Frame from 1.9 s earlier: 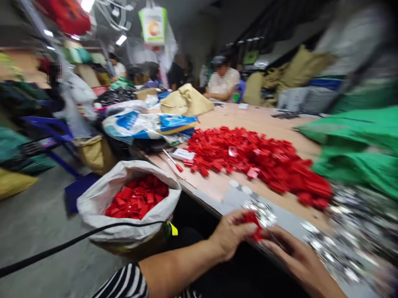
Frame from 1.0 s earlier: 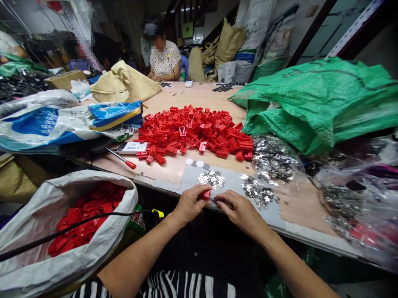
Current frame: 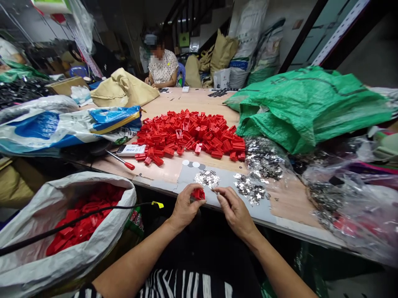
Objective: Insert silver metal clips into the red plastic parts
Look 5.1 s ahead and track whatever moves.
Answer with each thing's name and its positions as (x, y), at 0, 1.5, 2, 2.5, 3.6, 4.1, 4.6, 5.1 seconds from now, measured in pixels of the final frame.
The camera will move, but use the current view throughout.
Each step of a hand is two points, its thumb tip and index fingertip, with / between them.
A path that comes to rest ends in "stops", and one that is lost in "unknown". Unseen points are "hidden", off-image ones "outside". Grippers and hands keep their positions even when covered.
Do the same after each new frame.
red plastic part: (198, 195) (188, 205) (116, 184) hidden hidden hidden hidden hidden
red plastic part: (217, 154) (217, 154) hidden hidden (214, 158) (199, 199) (201, 205) (201, 207)
small yellow-handled screwdriver: (218, 193) (200, 201) (186, 196) (175, 192) hidden (217, 203) (235, 192) (251, 182)
left hand: (206, 200)/(204, 189) (184, 195)/(188, 199) (173, 195)/(187, 193) unknown
right hand: (217, 196)/(211, 192) (196, 202)/(189, 201) (128, 195)/(130, 183) (167, 193)/(164, 190) (218, 162)/(218, 161) (210, 202)/(207, 203) (243, 187)/(243, 186) (245, 184)/(243, 184)

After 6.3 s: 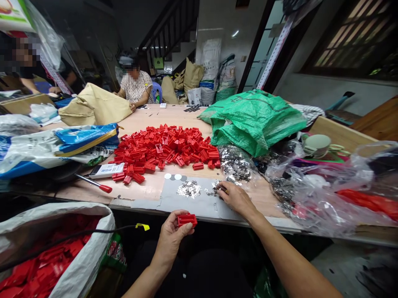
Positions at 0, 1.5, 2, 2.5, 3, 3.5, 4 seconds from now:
red plastic part: (187, 219) (200, 199) (206, 203) (202, 203) (198, 203) (193, 204) (192, 213)
small yellow-handled screwdriver: hidden (229, 196) hidden hidden hidden (226, 199) (207, 211)
silver metal clip: hidden hidden hidden hidden hidden (217, 197) (199, 212)
left hand: (192, 222)/(188, 213) (204, 194)/(205, 201) (206, 197)/(208, 203) (206, 196)/(209, 200) (205, 198)/(205, 200) (200, 208)/(193, 197) (198, 216)/(197, 208)
right hand: (220, 190)/(218, 189) (218, 196)/(219, 195) (219, 194)/(215, 190) (219, 194)/(217, 194) (226, 201)/(222, 197) (219, 198)/(218, 199) (202, 211)/(199, 213)

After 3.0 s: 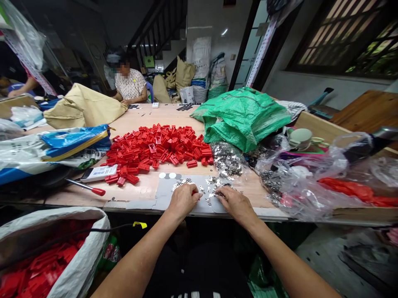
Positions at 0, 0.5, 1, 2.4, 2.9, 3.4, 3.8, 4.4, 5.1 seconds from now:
red plastic part: (192, 199) (188, 200) (186, 209) (188, 212) (188, 215) (186, 223) (185, 230) (172, 212) (173, 211)
small yellow-handled screwdriver: hidden (219, 194) (201, 206) (202, 202) (203, 205) (201, 213) (199, 219) hidden hidden
silver metal clip: hidden (210, 192) (193, 208) hidden hidden hidden hidden hidden hidden
left hand: (200, 194)/(199, 196) (194, 204)/(187, 194) (193, 211)/(191, 204) (193, 215)/(189, 207) (194, 218)/(190, 209) (193, 227)/(189, 217) (192, 239)/(187, 225) (180, 216)/(174, 208) (179, 214)/(175, 206)
right hand: (220, 195)/(216, 192) (212, 193)/(212, 194) (196, 207)/(193, 209) (195, 204)/(200, 207) (192, 210)/(200, 209) (192, 218)/(196, 214) (193, 227)/(194, 221) (190, 194)/(190, 193) (189, 194)/(189, 193)

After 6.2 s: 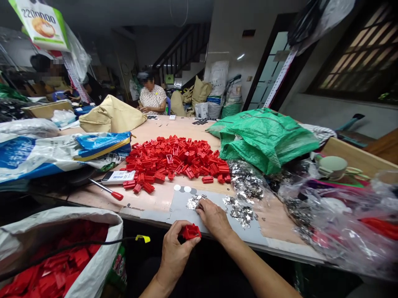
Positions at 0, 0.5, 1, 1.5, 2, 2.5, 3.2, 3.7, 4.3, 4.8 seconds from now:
red plastic part: (190, 232) (189, 227) (189, 220) (191, 217) (192, 217) (193, 219) (194, 220) (191, 219) (194, 224) (194, 220)
small yellow-handled screwdriver: hidden (203, 206) (210, 209) (212, 208) (214, 208) (215, 211) (207, 209) (208, 209) (207, 216) (210, 214)
silver metal clip: hidden hidden hidden hidden hidden hidden hidden (203, 209) (199, 219) hidden
left hand: (198, 236)/(193, 228) (195, 231)/(190, 223) (194, 223)/(187, 206) (196, 221)/(191, 203) (198, 222)/(193, 205) (199, 224)/(194, 206) (200, 225)/(195, 208) (198, 224)/(193, 210) (201, 227)/(198, 216) (199, 226)/(195, 209)
right hand: (200, 209)/(199, 209) (203, 211)/(200, 209) (204, 209)/(203, 211) (207, 209)/(207, 211) (208, 207)/(208, 208) (208, 210)/(205, 210) (205, 211)/(203, 210) (204, 210)/(203, 209) (200, 217)/(200, 214) (206, 214)/(202, 213)

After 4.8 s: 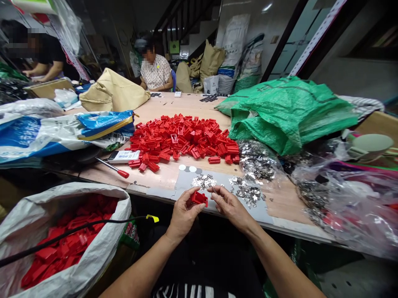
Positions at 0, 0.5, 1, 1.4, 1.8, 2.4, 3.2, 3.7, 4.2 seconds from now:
red plastic part: (199, 199) (198, 198) (198, 196) (198, 198) (199, 197) (198, 197) (196, 198) (200, 206) (196, 214)
small yellow-handled screwdriver: (216, 194) (209, 204) (208, 204) (208, 205) (206, 205) (208, 204) (207, 202) (214, 208) (210, 215)
left hand: (205, 204)/(201, 188) (200, 203)/(205, 188) (202, 202)/(206, 188) (203, 203)/(206, 192) (202, 202)/(206, 192) (202, 203)/(205, 192) (203, 203)/(201, 194) (197, 199)/(200, 199) (190, 205)/(196, 206)
right hand: (212, 193)/(208, 192) (210, 204)/(205, 202) (211, 204)/(206, 204) (212, 204)/(206, 205) (210, 203)/(205, 205) (210, 203)/(207, 205) (211, 203)/(205, 202) (211, 213)/(203, 198) (208, 220)/(197, 205)

